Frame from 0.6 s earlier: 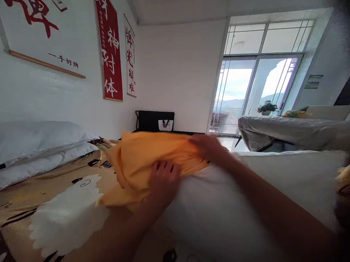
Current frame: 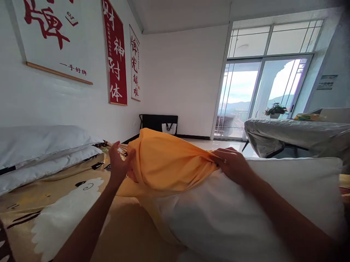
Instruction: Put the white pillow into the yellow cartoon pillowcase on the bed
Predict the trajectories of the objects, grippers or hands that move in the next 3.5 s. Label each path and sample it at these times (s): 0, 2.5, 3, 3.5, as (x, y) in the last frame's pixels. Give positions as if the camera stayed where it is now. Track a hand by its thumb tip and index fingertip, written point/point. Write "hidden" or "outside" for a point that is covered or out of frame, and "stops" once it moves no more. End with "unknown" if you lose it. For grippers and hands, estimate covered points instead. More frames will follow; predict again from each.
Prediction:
yellow cartoon pillowcase: (161, 166) (133, 194) (141, 203) (146, 205)
white pillow: (241, 207) (258, 207) (271, 214) (272, 217)
right hand: (211, 155)/(210, 161) (152, 152)/(152, 160) (158, 169)/(152, 173) (155, 157)/(153, 160)

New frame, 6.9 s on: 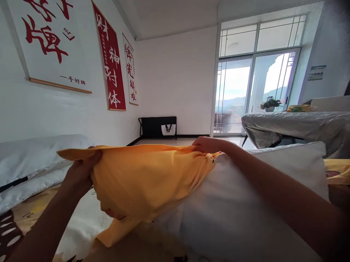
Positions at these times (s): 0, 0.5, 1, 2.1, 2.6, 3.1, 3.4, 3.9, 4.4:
yellow cartoon pillowcase: (142, 180) (125, 177) (142, 166) (144, 190) (146, 192) (148, 194) (143, 194) (139, 194) (128, 173)
white pillow: (235, 204) (217, 210) (209, 203) (212, 182) (211, 186) (212, 195) (212, 202) (208, 203) (210, 210)
right hand: (194, 149)/(200, 155) (215, 140)/(214, 145) (212, 135)/(212, 136) (185, 178)/(178, 176) (188, 191)/(185, 192) unknown

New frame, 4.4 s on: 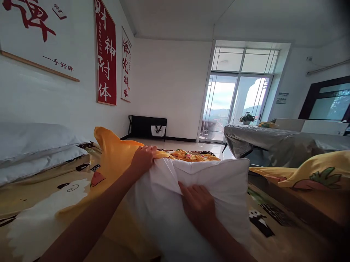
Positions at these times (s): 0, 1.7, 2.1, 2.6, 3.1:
yellow cartoon pillowcase: (112, 167) (127, 173) (122, 176) (120, 178) (129, 172)
white pillow: (186, 204) hidden (195, 212) (196, 217) (190, 210)
left hand: (152, 155)/(156, 151) (162, 183)/(161, 184) (148, 201)/(152, 204) (152, 212)/(146, 212) (109, 149)/(101, 148)

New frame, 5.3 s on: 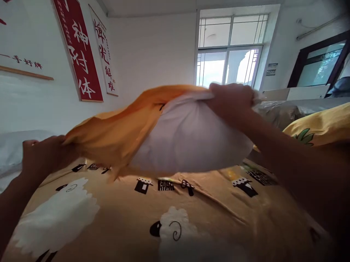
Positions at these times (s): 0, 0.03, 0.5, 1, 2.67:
yellow cartoon pillowcase: (120, 131) (122, 128) (169, 147) (165, 152) (160, 174)
white pillow: (189, 138) (188, 131) (197, 163) (178, 179) (161, 208)
right hand: (208, 96)/(213, 94) (212, 87)/(217, 86) (155, 176)/(153, 175) (140, 179)/(138, 172) unknown

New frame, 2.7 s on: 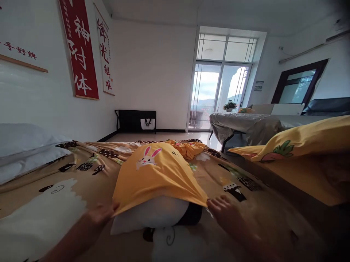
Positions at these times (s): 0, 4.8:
yellow cartoon pillowcase: (156, 176) (158, 154)
left hand: (107, 218)/(121, 212) (142, 142)/(138, 137)

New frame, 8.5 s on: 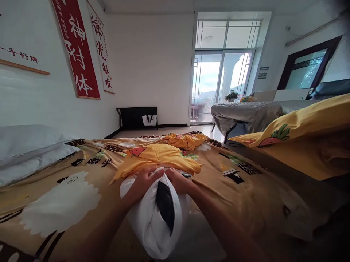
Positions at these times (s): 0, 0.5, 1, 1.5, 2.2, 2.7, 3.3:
white pillow: (156, 211) (156, 188) (166, 189) (165, 186) (161, 176) (160, 181) (161, 180)
left hand: (162, 170)/(159, 178) (166, 152)/(164, 158) unknown
right hand: (161, 183)/(166, 186) (164, 185)/(161, 172) (159, 177)/(167, 165) (162, 169)/(161, 166) (166, 163)/(164, 166) (165, 167)/(162, 168) (165, 167)/(162, 169)

